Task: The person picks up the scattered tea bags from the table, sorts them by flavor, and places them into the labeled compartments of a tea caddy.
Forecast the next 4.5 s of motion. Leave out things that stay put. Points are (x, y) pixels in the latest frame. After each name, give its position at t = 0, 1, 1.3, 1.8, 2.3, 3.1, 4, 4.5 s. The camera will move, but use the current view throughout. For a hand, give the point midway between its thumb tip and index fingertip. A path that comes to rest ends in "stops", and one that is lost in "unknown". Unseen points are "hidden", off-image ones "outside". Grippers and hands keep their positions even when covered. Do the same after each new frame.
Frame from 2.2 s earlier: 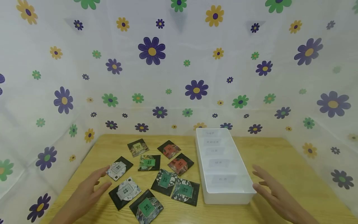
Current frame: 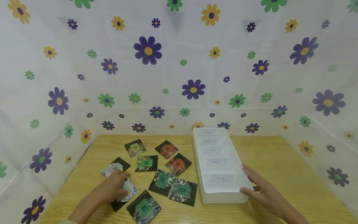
white and black tea bag: (126, 192) (128, 167) (141, 160) (160, 151) (185, 145) (204, 139) (216, 152) (218, 152)
left hand: (133, 182) (129, 153) (139, 146) (156, 139) (179, 135) (197, 130) (212, 144) (213, 147)

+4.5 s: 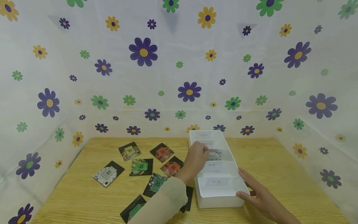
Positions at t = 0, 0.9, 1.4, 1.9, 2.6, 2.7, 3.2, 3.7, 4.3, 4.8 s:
left hand: (209, 150) (184, 143) (144, 146) (114, 157) (106, 169) (106, 170) (110, 171) (109, 170) (109, 173) (112, 171)

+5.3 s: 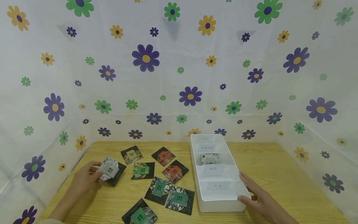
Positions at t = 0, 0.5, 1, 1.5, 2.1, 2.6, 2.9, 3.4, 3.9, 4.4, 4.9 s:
white and black tea bag: (111, 171) (123, 162) (149, 149) (174, 144) (196, 144) (204, 150) (207, 153) (210, 158) stops
left hand: (106, 167) (118, 154) (143, 142) (169, 136) (190, 137) (199, 141) (203, 145) (207, 152) (206, 153) (202, 149) (186, 144)

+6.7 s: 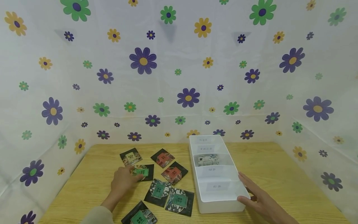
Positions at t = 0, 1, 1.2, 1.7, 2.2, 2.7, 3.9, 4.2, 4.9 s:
light green and black tea bag: (143, 172) (142, 172) (142, 172) (141, 171) (145, 153) (167, 141) (195, 127) (199, 132) (203, 138)
left hand: (141, 170) (138, 169) (140, 170) (138, 168) (143, 147) (163, 134) (190, 124) (193, 128) (198, 134)

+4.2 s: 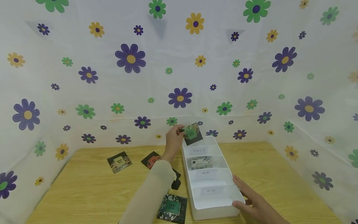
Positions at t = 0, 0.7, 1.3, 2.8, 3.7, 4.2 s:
light green and black tea bag: (192, 134) (196, 140) stops
left hand: (186, 129) (190, 136) (190, 136) (134, 143) (121, 154) (124, 160)

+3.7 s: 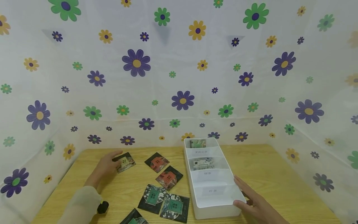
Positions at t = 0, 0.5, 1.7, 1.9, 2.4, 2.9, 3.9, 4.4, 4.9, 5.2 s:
yellow and black tea bag: (124, 162) (126, 163) (124, 166) (124, 166) (122, 169) (123, 173) (140, 156) (154, 146) (171, 140) (179, 136)
left hand: (125, 155) (128, 160) (122, 164) (125, 158) (124, 159) (123, 163) (135, 146) (146, 138) (163, 133) (172, 131)

